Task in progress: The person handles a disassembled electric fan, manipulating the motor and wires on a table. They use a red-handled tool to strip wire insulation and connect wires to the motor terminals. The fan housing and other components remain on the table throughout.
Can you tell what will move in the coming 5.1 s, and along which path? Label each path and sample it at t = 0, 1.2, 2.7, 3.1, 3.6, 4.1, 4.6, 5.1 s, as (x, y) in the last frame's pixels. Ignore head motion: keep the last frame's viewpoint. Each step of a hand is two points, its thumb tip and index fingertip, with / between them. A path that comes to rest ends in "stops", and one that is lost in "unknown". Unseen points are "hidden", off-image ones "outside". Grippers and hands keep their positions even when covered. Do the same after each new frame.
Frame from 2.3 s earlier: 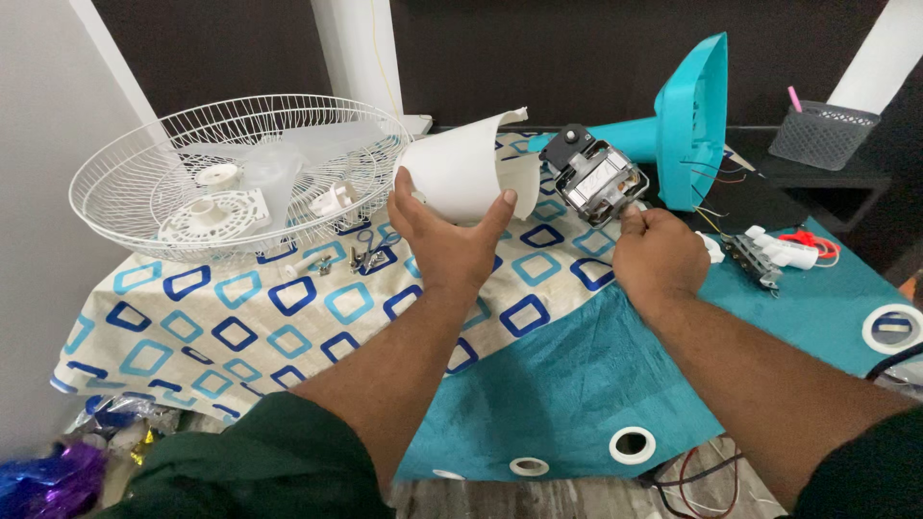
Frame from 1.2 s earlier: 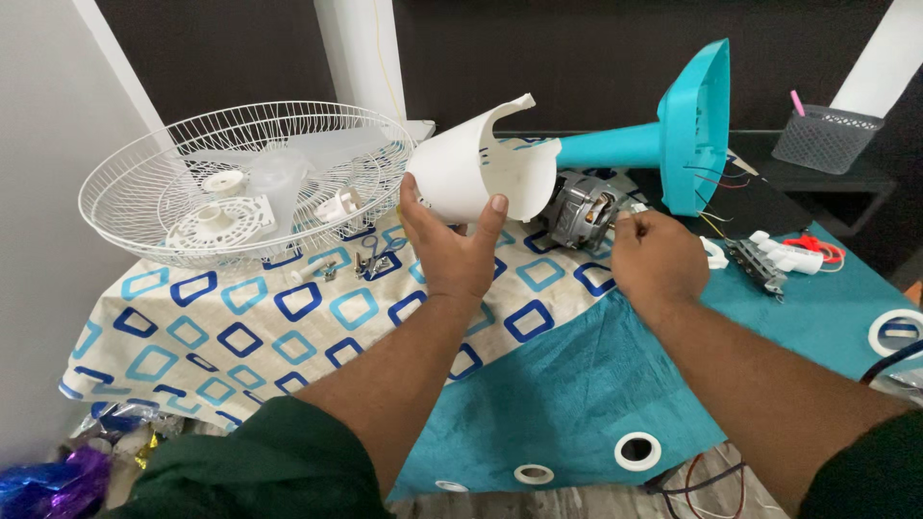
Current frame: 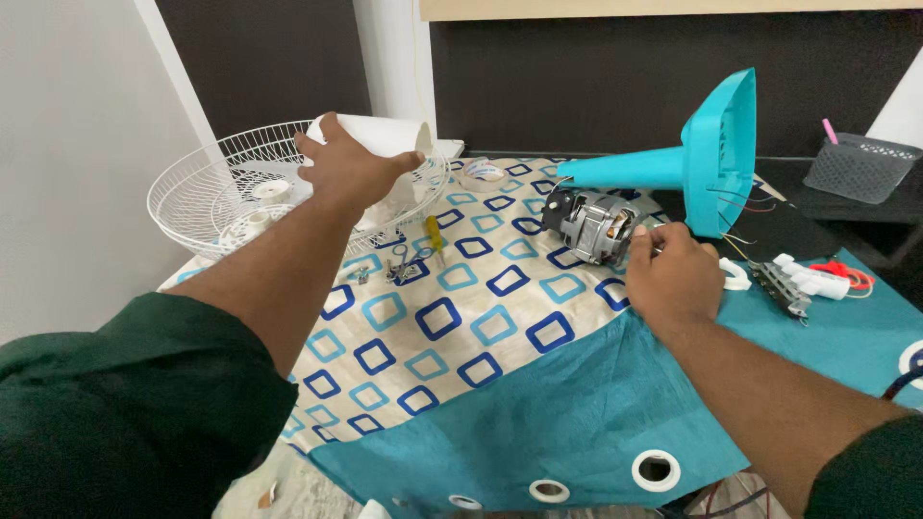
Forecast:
white plastic motor cover: (378, 141) (394, 152) stops
metal fan motor: (590, 226) (595, 222) (596, 231) (590, 231) (593, 230) (577, 231) stops
left hand: (418, 159)/(326, 120) (564, 237)/(545, 190) (563, 212)/(559, 218) (544, 208)/(543, 230) (546, 253)/(536, 219) (538, 257)/(546, 246) stops
right hand: (638, 234)/(655, 241) (593, 252)/(642, 245) (593, 263)/(647, 222) (603, 262)/(641, 220) (623, 254)/(652, 216) (584, 261)/(596, 237) (578, 242)/(592, 238) (580, 234)/(589, 253)

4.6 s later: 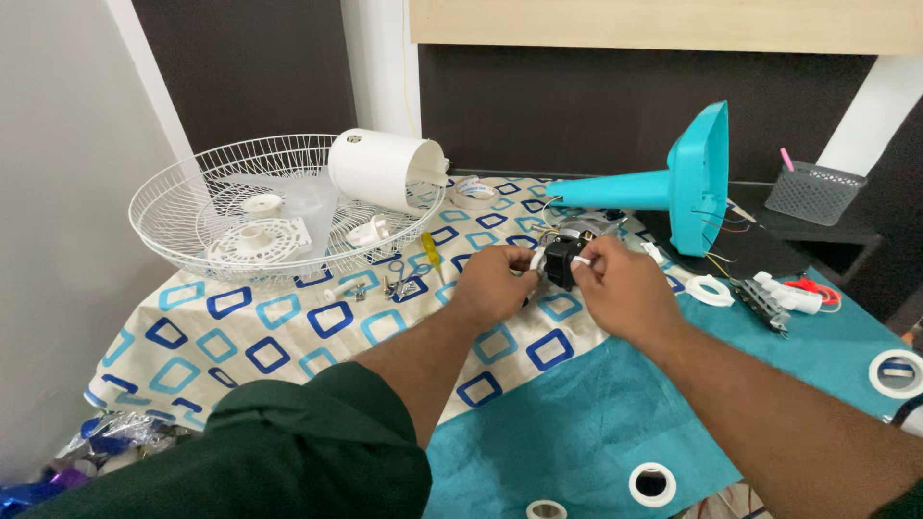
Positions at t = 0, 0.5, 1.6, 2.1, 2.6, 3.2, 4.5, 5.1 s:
metal fan motor: (570, 252) (570, 254) (570, 257) (569, 256) (567, 256) (575, 250) (598, 263) (580, 256)
left hand: (537, 278)/(540, 265) (537, 277)/(537, 266) (537, 277)/(531, 266) (535, 280)/(531, 259) (536, 278)/(531, 261) (532, 275)/(526, 260) (625, 274)/(578, 247) (552, 289)/(597, 231)
right hand: (577, 262)/(589, 258) (578, 254)/(586, 272) (582, 258)/(591, 268) (583, 267)/(594, 271) (579, 254)/(589, 275) (586, 262)/(602, 290) (662, 313)/(668, 299) (662, 318)/(666, 303)

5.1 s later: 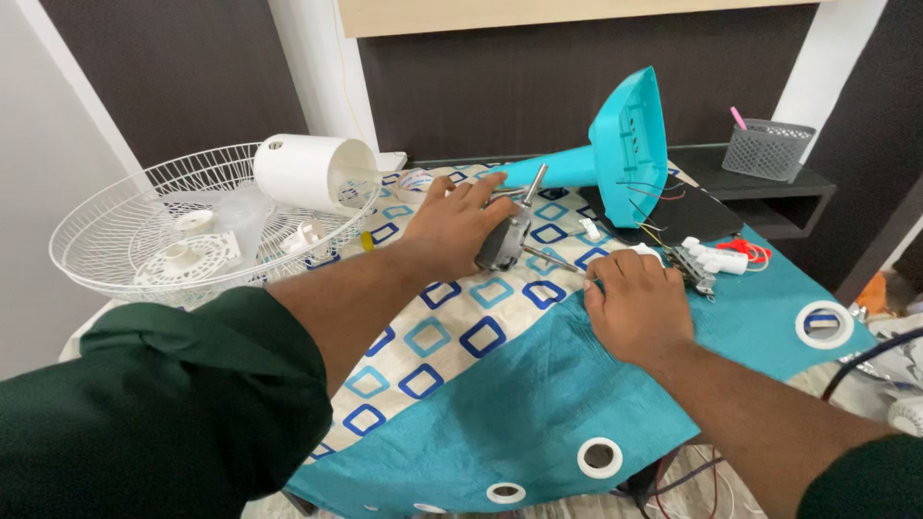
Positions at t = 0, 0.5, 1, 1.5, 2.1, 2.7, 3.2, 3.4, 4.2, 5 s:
metal fan motor: (503, 238) (481, 240) (474, 244) (471, 246) (475, 251) stops
left hand: (480, 274)/(517, 211) (473, 277)/(474, 212) (478, 280)/(455, 215) (473, 281)/(450, 215) (474, 208)/(470, 188) (471, 200)/(473, 203) (451, 230)/(448, 231) (457, 224)/(454, 226) (452, 228)/(453, 227) (443, 228)/(438, 239)
right hand: (590, 292)/(594, 276) (590, 292)/(593, 277) (587, 293)/(592, 276) (584, 293)/(592, 278) (483, 188)/(483, 168) (478, 185)/(483, 185) (476, 190)/(479, 191) (462, 211)/(468, 189) (482, 196)/(482, 209) (479, 212)/(474, 208)

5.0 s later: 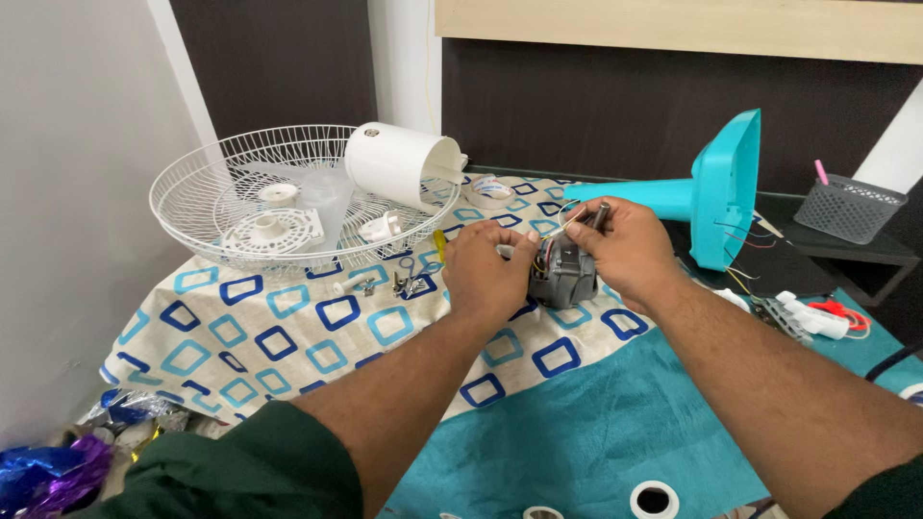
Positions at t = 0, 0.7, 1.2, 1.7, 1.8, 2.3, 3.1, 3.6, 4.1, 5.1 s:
metal fan motor: (561, 271) (566, 273) (565, 273) (559, 258) (560, 258) (566, 253) (560, 238) (547, 232) (558, 234) (529, 225)
left hand: (536, 239)/(525, 250) (559, 229)/(544, 218) (550, 258)/(539, 257) (551, 241)/(533, 229) (551, 237)/(535, 225) (571, 261)/(515, 212) (557, 227)/(508, 194) (542, 231)/(521, 213) (554, 239)/(519, 195) (375, 303)/(367, 300)
right hand: (572, 229)/(567, 224) (567, 224)/(563, 226) (567, 218)/(564, 223) (582, 272)/(623, 212) (583, 291)/(616, 236) (593, 291)/(615, 258) (595, 290)/(630, 235) (589, 292)/(626, 236) (600, 296)/(622, 281) (480, 301)/(486, 292)

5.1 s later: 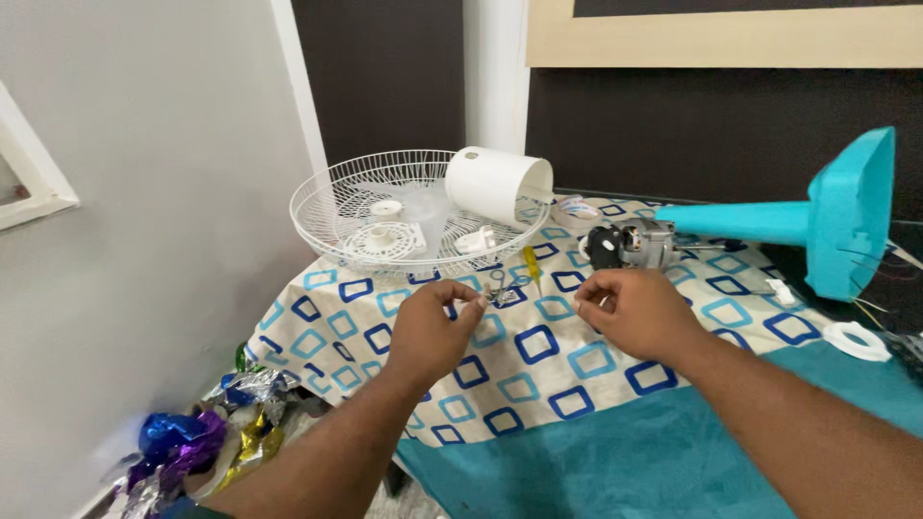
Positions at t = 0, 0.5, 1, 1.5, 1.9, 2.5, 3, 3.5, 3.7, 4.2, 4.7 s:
small metal screws: (463, 292) (463, 292) (463, 292) hidden hidden hidden (470, 291) (495, 265) (532, 264) (548, 284) (554, 290)
left hand: (483, 303)/(474, 301) (449, 324)/(439, 284) (452, 327)/(436, 293) (443, 326)/(436, 291) (443, 327)/(437, 292) (443, 329)/(435, 290) (443, 332)/(436, 292) (448, 322)/(433, 292) (451, 309)/(435, 289) (455, 297)/(451, 300) (455, 294)/(451, 296)
right hand: (579, 310)/(584, 302) (489, 316)/(482, 289) (479, 307)/(479, 289) (483, 305)/(460, 294) (477, 296)/(463, 294) (477, 295)/(460, 295) (467, 289)/(459, 288) (495, 265)/(490, 258) (534, 263)/(531, 256) (548, 286)/(547, 274) (608, 293)/(610, 282)

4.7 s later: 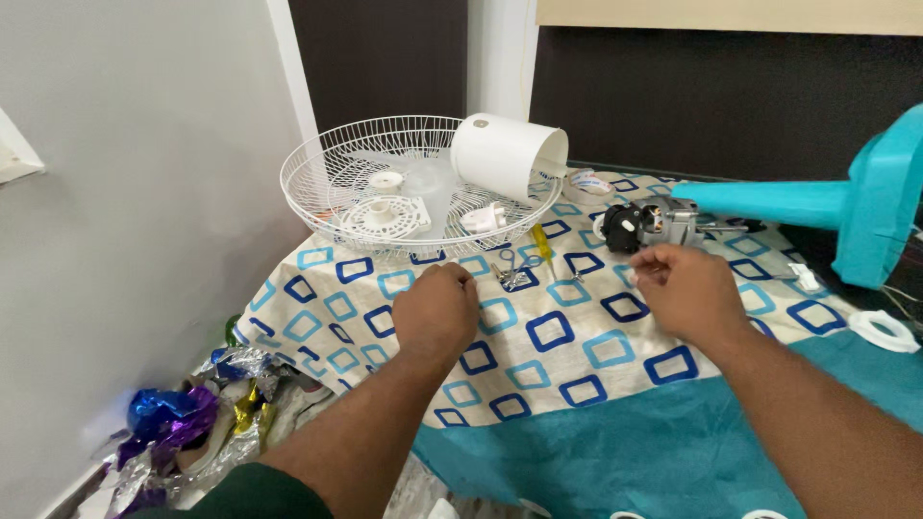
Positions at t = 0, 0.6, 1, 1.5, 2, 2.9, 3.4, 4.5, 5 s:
teal fan stand: (848, 202) (848, 202) (848, 202) (848, 202) (848, 202) (840, 200) (855, 202) (909, 159) (837, 216)
yellow screwdriver: (544, 247) (544, 247) (551, 235) (613, 257) (616, 251) (616, 251) (616, 251) (616, 251) hidden
left hand: (472, 282)/(465, 283) (580, 276)/(576, 276) (566, 283)/(554, 272) (624, 282)/(605, 252) (577, 279)/(572, 277) (645, 282)/(615, 231) (644, 282)/(636, 218) (674, 263)/(604, 188) (681, 255)/(647, 266)
right hand: (636, 284)/(638, 272) (699, 306)/(704, 304) (704, 310)/(710, 309) (711, 313)/(715, 311) (707, 314)/(714, 314) (841, 234)/outside (865, 234)/(905, 219) outside outside

